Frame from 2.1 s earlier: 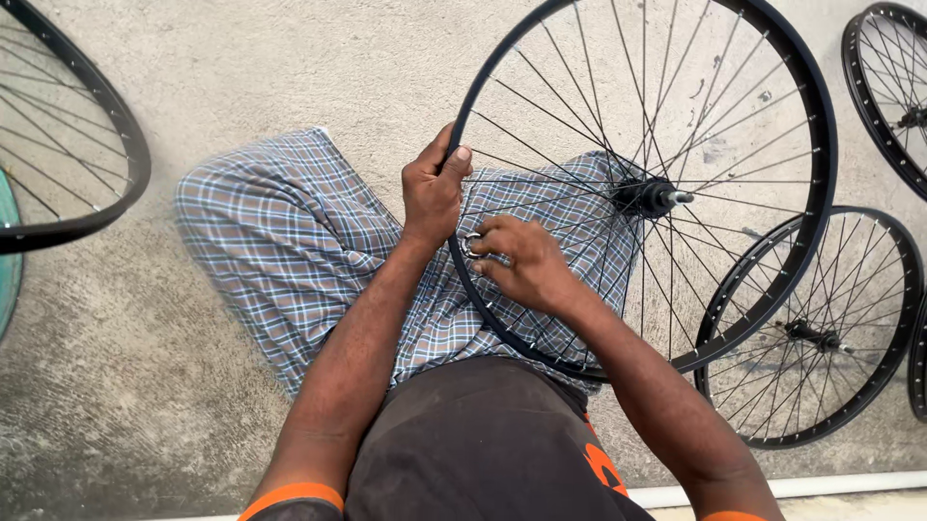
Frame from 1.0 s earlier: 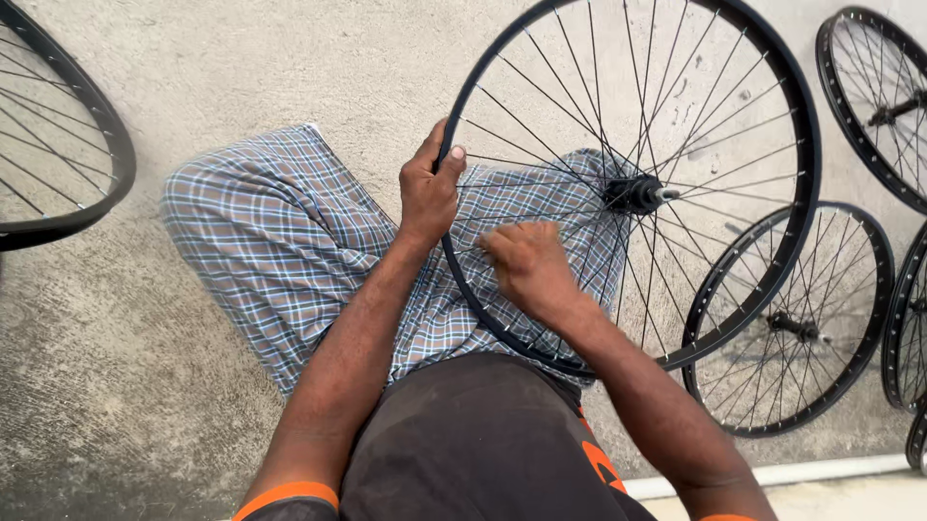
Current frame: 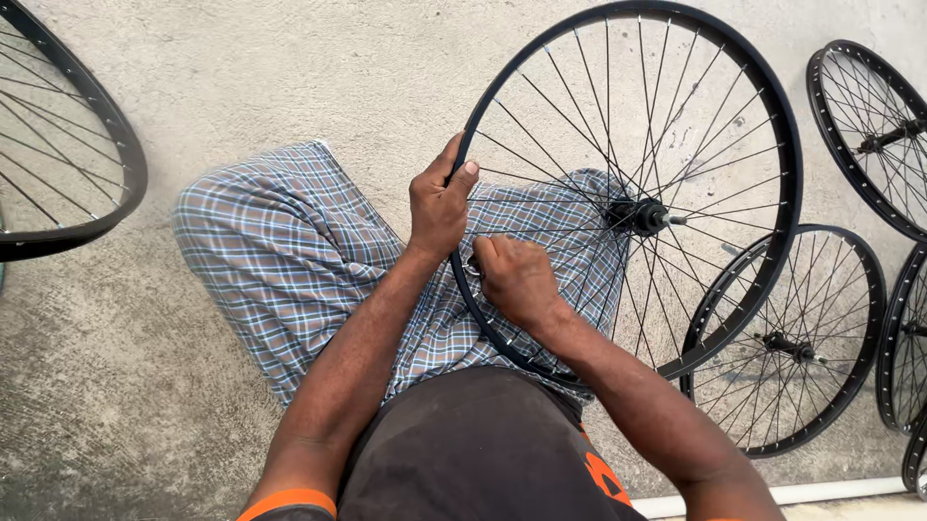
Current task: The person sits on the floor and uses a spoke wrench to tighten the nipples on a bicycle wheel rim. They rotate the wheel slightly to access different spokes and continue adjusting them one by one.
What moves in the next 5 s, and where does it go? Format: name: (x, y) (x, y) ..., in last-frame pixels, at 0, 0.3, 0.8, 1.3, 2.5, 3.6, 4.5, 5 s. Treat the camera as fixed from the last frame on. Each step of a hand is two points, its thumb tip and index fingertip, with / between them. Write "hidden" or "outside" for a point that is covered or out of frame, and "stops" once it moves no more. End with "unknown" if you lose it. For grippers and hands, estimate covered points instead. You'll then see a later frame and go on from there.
small round metal spoke wrench: (477, 263) (487, 242) (480, 245) (464, 251) (501, 241) (476, 252) stops
left hand: (475, 163)/(468, 131) (489, 136)/(483, 103) (462, 153)/(458, 123) (460, 160)/(457, 134) (466, 165)/(458, 135) (471, 168)/(463, 133) (463, 162)/(458, 133) (475, 165)/(468, 133)
right hand: (484, 253)/(489, 257) (478, 261)/(490, 232) (485, 244)/(474, 234) (473, 266)/(477, 254) (508, 253)/(502, 243) (490, 266)/(475, 244) (486, 248)/(478, 245) (476, 268)/(477, 249)

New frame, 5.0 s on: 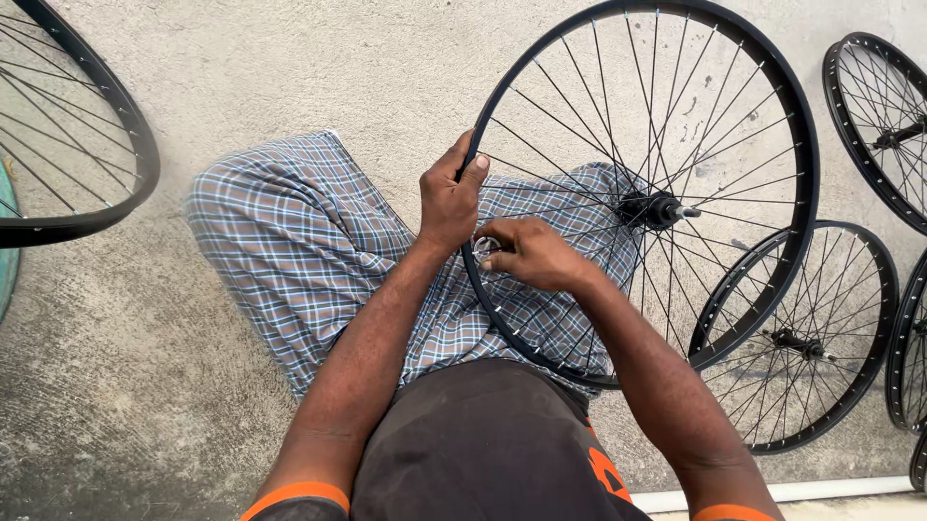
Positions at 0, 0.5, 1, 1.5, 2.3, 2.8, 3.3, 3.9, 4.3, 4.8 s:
small round metal spoke wrench: (487, 247) (485, 249) (505, 227) (517, 226) (499, 267) (500, 268) (503, 268) (498, 247) (489, 239) (481, 255)
left hand: (485, 158)/(478, 125) (484, 157)/(478, 123) (493, 128)/(489, 98) (494, 162)/(480, 124) (497, 163)/(485, 128) (494, 163)/(481, 130) (491, 167)/(482, 133) (491, 150)/(482, 113) (470, 158)/(462, 127) (471, 160)/(465, 132)
right hand: (485, 261)/(486, 243) (486, 267)/(490, 253) (495, 247)/(501, 218) (510, 245)/(523, 234) (498, 273)/(503, 251) (501, 276)/(501, 262) (498, 283)/(500, 267) (497, 272)/(503, 264) (500, 254)/(489, 242) (477, 274)/(475, 244)

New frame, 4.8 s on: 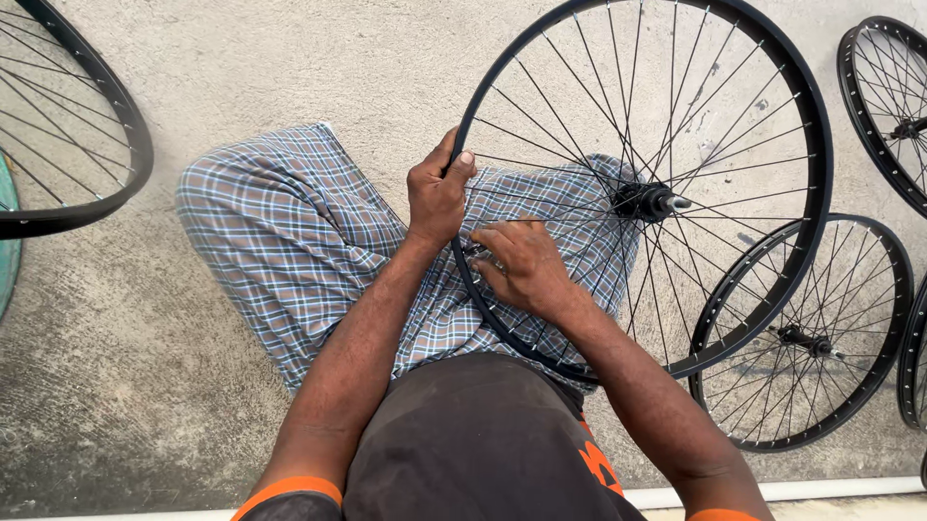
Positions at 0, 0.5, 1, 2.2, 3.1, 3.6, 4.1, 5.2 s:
left hand: (470, 153)/(464, 123) (473, 147)/(472, 122) (469, 148)/(471, 124) (480, 153)/(471, 118) (493, 160)/(483, 127) (487, 162)/(475, 127) (483, 162)/(472, 128) (483, 152)/(473, 121)
right hand: (475, 267)/(473, 237) (504, 238)/(497, 227) (481, 263)/(483, 247) (498, 252)/(499, 241) (487, 257)/(491, 237) (502, 239)/(500, 234) (480, 239)/(481, 220) (483, 268)/(488, 241)

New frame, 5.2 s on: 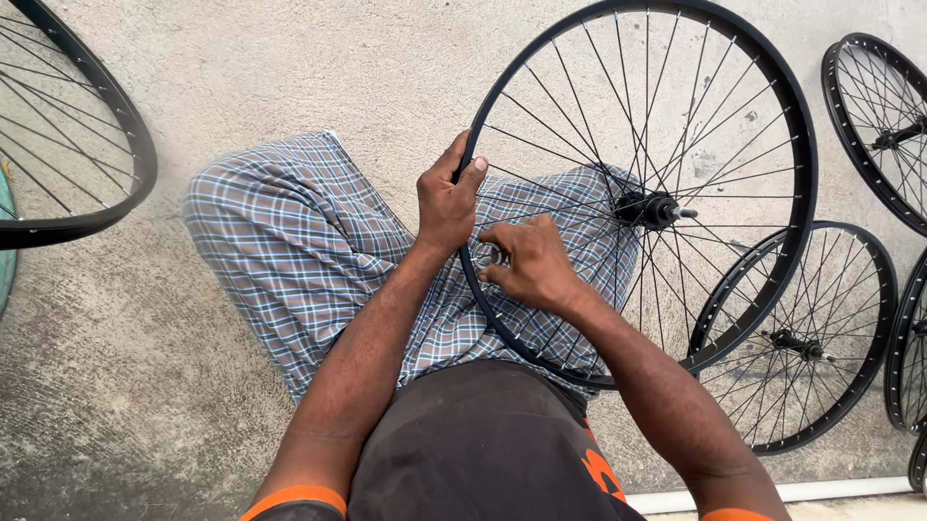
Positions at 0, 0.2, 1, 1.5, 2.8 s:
right hand: (482, 275)/(487, 249) (480, 256)/(493, 254) (502, 248)/(498, 248) (484, 269)/(488, 245) (509, 251)/(503, 243)

